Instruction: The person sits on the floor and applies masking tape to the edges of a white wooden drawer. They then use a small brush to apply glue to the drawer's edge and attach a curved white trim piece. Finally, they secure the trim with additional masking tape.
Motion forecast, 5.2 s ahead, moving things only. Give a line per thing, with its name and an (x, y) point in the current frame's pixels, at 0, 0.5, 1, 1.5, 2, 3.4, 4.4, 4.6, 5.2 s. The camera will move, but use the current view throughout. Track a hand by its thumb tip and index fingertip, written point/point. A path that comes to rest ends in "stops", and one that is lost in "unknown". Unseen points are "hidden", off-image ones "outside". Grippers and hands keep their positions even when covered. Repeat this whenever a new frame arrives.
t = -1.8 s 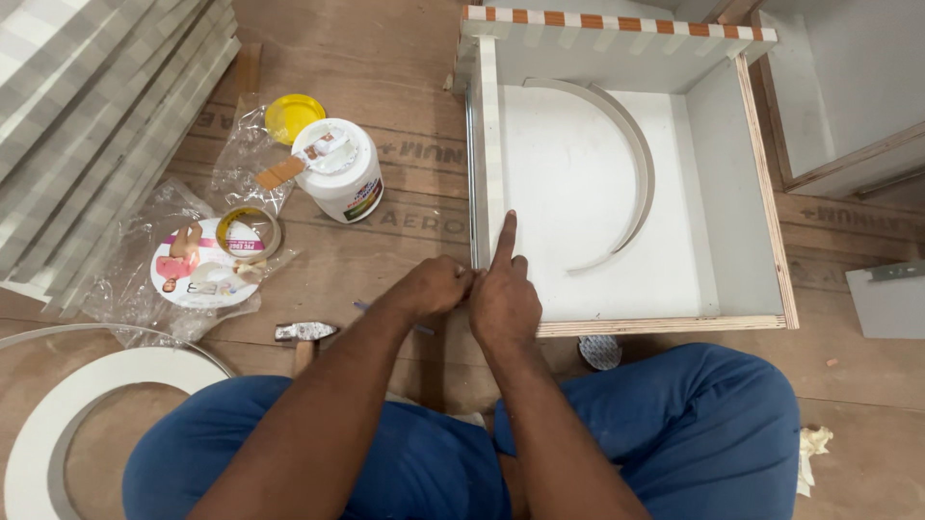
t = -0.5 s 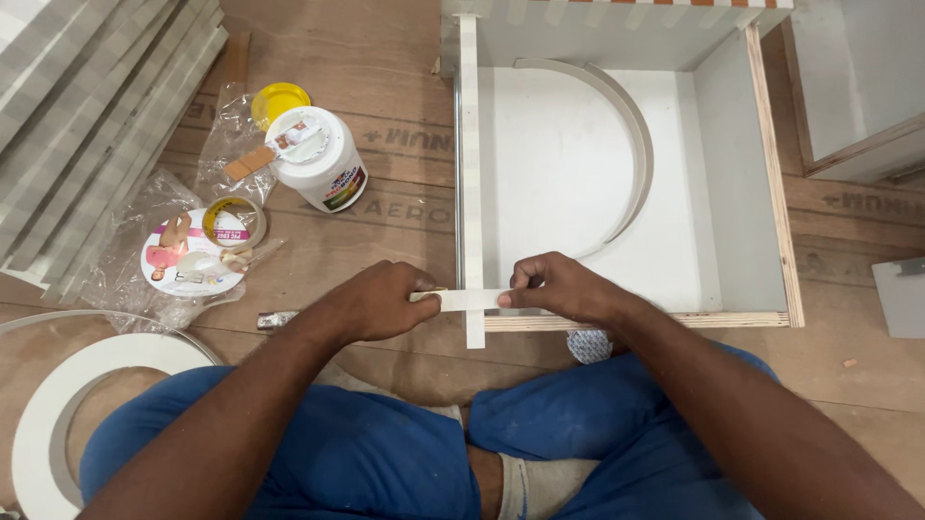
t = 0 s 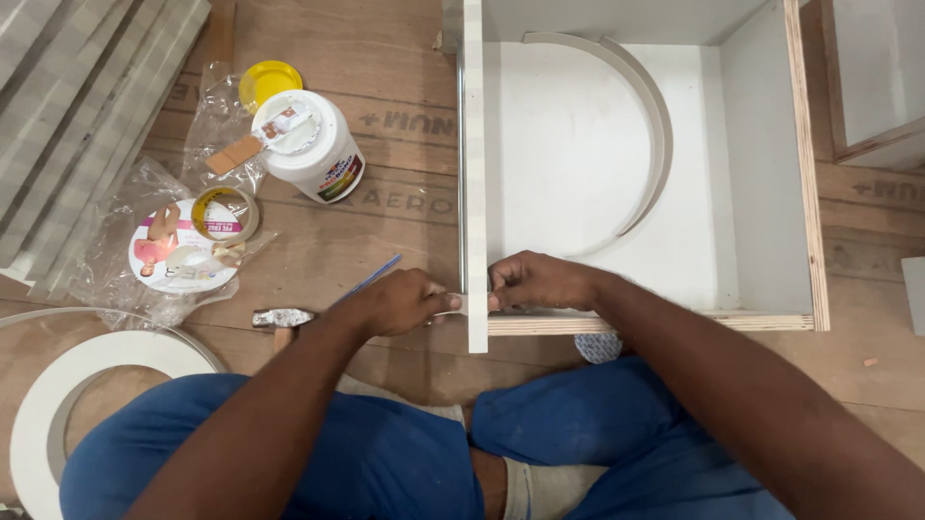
masking tape roll with yellow core: (438, 309) (442, 318) (431, 314) (431, 326) (402, 230) (390, 222) stops
flat glue spreader strip: (249, 146) (249, 146) (249, 146) (249, 146) (249, 146) (268, 108) (237, 149) (240, 150) (381, 119)
white wooden drawer: (622, 166) (622, 166) (622, 166) (622, 166) (622, 166) (607, 162) (593, 165) stops
left hand: (461, 301)/(437, 320) (467, 300)/(433, 326) (458, 300)/(433, 314) (455, 301)/(442, 325) (428, 246)/(423, 237) (224, 101)/(229, 106) (178, 152)/(195, 159) (188, 152)/(201, 158) (332, 163)/(327, 152)
right hand: (484, 303)/(505, 306) (491, 300)/(518, 280) (486, 312)/(445, 301) (482, 304)/(457, 295) (476, 293)/(455, 297) (595, 331)/(615, 295) (633, 294)/(633, 272) (635, 291)/(634, 269) (718, 270)/(714, 252)

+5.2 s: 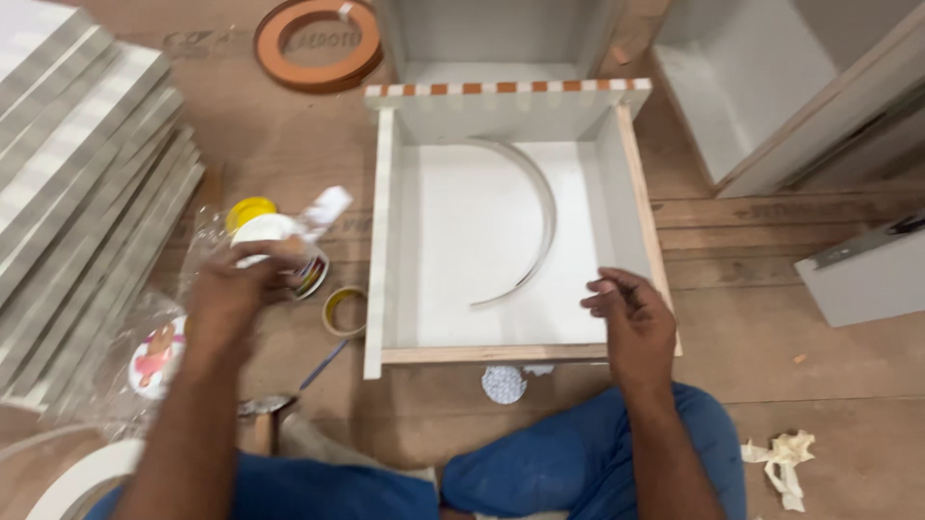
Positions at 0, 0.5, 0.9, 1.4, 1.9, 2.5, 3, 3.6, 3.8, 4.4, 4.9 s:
flat glue spreader strip: (317, 221) (591, 127) (624, 89) (619, 103) (623, 106) (626, 80) (629, 87) (622, 87) (630, 90) (633, 149) (643, 141)
left hand: (282, 260)/(279, 252) (567, 152)/(565, 159) (600, 103)/(608, 97) (597, 126)/(599, 111) (591, 122)/(598, 114) (597, 88)/(596, 90) (598, 90)/(598, 94) (594, 99)/(597, 93) (605, 101)/(604, 101) (600, 161)/(602, 149) (612, 154)/(612, 146)
right hand: (604, 286)/(602, 272) (728, 213)/(713, 213) (718, 210)/(702, 212) (718, 202)/(701, 207) (730, 207)/(712, 210) (731, 208)/(711, 211) (731, 208)/(712, 210) (734, 211)/(716, 212) (739, 211)/(720, 213) (747, 210)/(726, 212) (751, 214)/(734, 212)

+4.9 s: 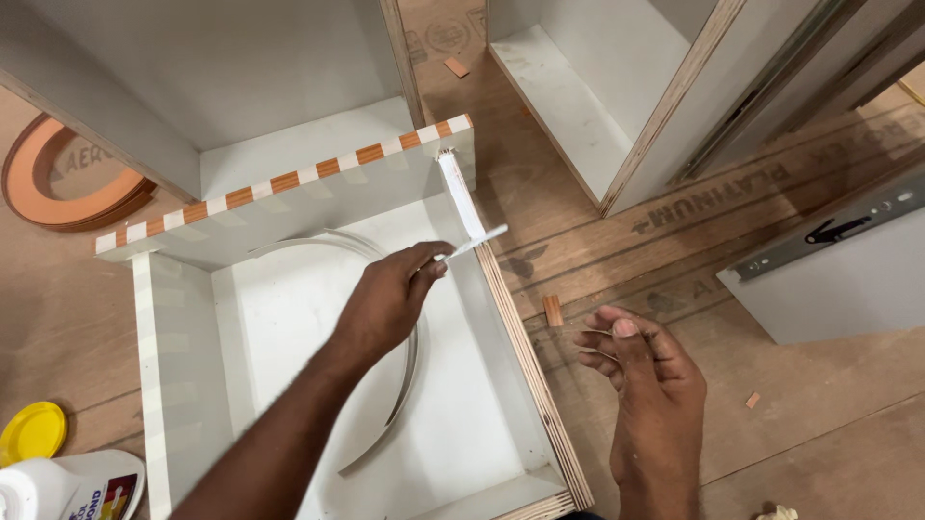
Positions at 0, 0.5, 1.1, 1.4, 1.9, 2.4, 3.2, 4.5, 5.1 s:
flat glue spreader strip: (471, 244) (459, 289) (464, 308) (450, 216) (485, 290) (486, 334) (487, 279) (504, 373) (495, 332)
left hand: (442, 265)/(445, 246) (426, 315)/(432, 294) (437, 317)/(438, 315) (417, 233)/(419, 218) (449, 309)/(451, 297) (455, 365)/(453, 352) (465, 310)/(459, 296) (469, 410)/(467, 388) (464, 358)/(467, 342)
right hand: (621, 324)/(604, 315) (631, 324)/(611, 314) (638, 324)/(618, 312) (641, 324)/(619, 313) (644, 321)/(624, 313) (651, 325)/(628, 317) (670, 327)/(645, 319) (700, 329)/(672, 318) (705, 330)/(682, 320)

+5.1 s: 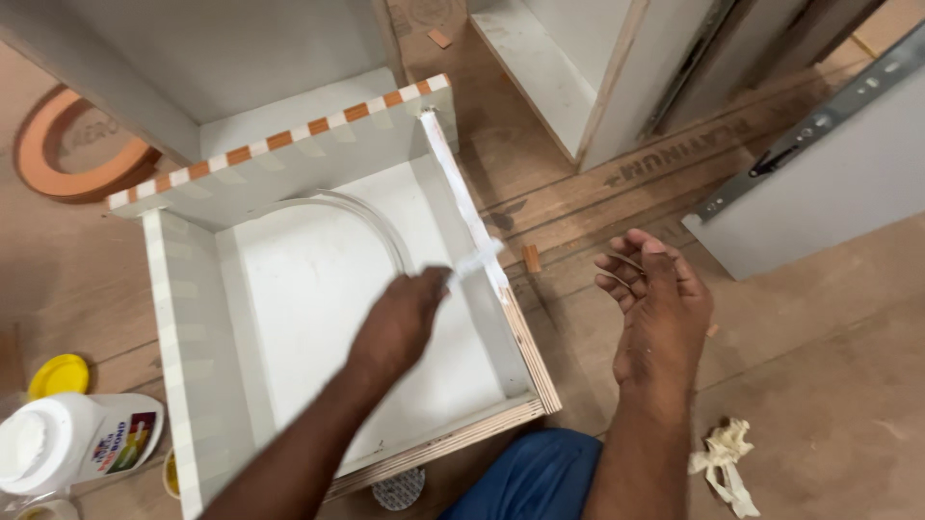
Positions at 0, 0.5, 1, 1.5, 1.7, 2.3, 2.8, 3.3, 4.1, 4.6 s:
flat glue spreader strip: (473, 263) (497, 323) (482, 312) (510, 358) (512, 385) (515, 350) (477, 297) (521, 381) (518, 387) (544, 420)
left hand: (445, 286)/(448, 274) (475, 351)/(474, 329) (449, 335)/(453, 320) (476, 384)/(479, 359) (464, 401)/(472, 378) (463, 382)/(479, 355) (451, 329)/(455, 309) (470, 400)/(487, 377) (477, 393)/(493, 376) (487, 418)/(514, 400)
right hand: (651, 242)/(633, 237) (651, 243)/(630, 238) (667, 246)/(644, 240) (691, 245)/(668, 241) (692, 246)/(669, 239) (692, 246)/(667, 240) (692, 248)/(669, 240) (868, 333)/(820, 312) (763, 312)/(732, 300) (754, 311)/(722, 298)

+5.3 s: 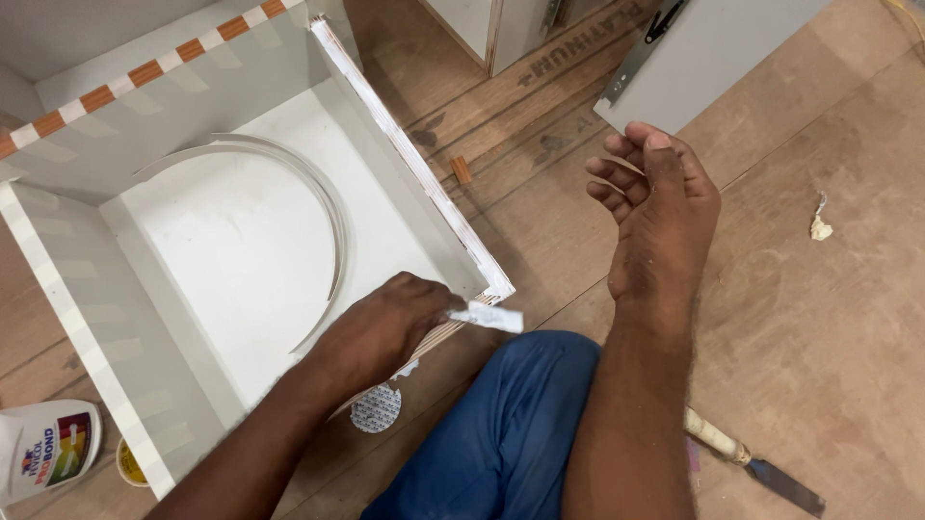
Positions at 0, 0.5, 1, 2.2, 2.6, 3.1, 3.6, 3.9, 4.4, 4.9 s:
flat glue spreader strip: (486, 316) (486, 250) (435, 196) (411, 225) (320, 60) (311, 59) (290, 22) (288, 31) (286, 30) (280, 27)
left hand: (442, 312)/(460, 298) (477, 218)/(473, 214) (402, 218)/(405, 205) (385, 242)/(385, 234) (312, 90)/(306, 81) (294, 75)/(293, 72) (269, 38)/(267, 36) (271, 52)/(266, 46) (268, 52)/(268, 41) (256, 47)/(257, 36)
right hand: (658, 135)/(629, 135) (676, 132)/(648, 131) (653, 126)/(629, 123) (600, 106)/(575, 111) (588, 106)/(568, 113) (568, 108)/(551, 115) stops

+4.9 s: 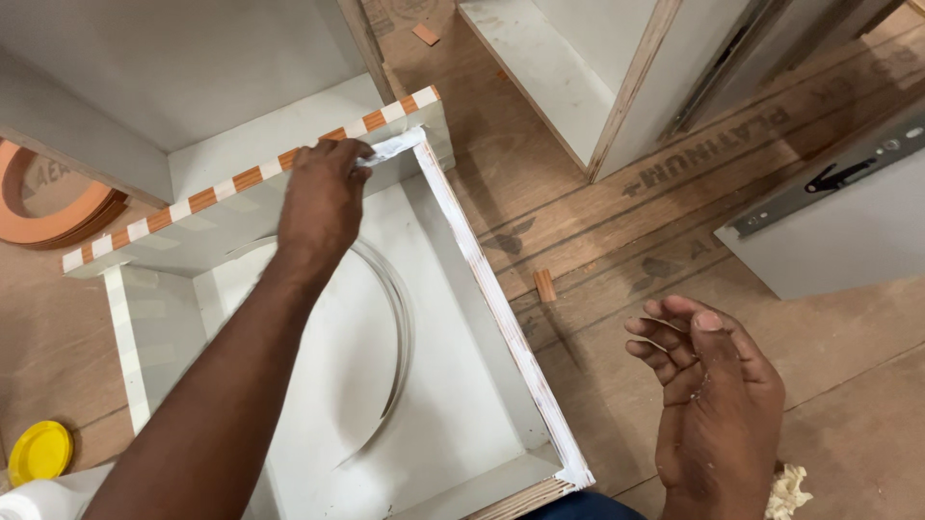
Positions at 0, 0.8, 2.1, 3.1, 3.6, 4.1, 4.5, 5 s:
flat glue spreader strip: (392, 147) (401, 194) (419, 197) (465, 271) (440, 280) (503, 376) (487, 370) (541, 424)
left hand: (365, 166)/(368, 154) (377, 213)/(377, 196) (398, 220)/(401, 200) (433, 293)/(441, 272) (408, 313)/(414, 288) (462, 398)/(470, 372) (453, 397)/(461, 369) (489, 448)/(499, 413)
right hand: (703, 311)/(675, 305) (704, 313)/(673, 305) (704, 316)/(673, 307) (622, 232)/(542, 235) (624, 237)/(544, 240) (633, 241)/(550, 241) (616, 241)/(534, 251) (649, 242)/(570, 245)

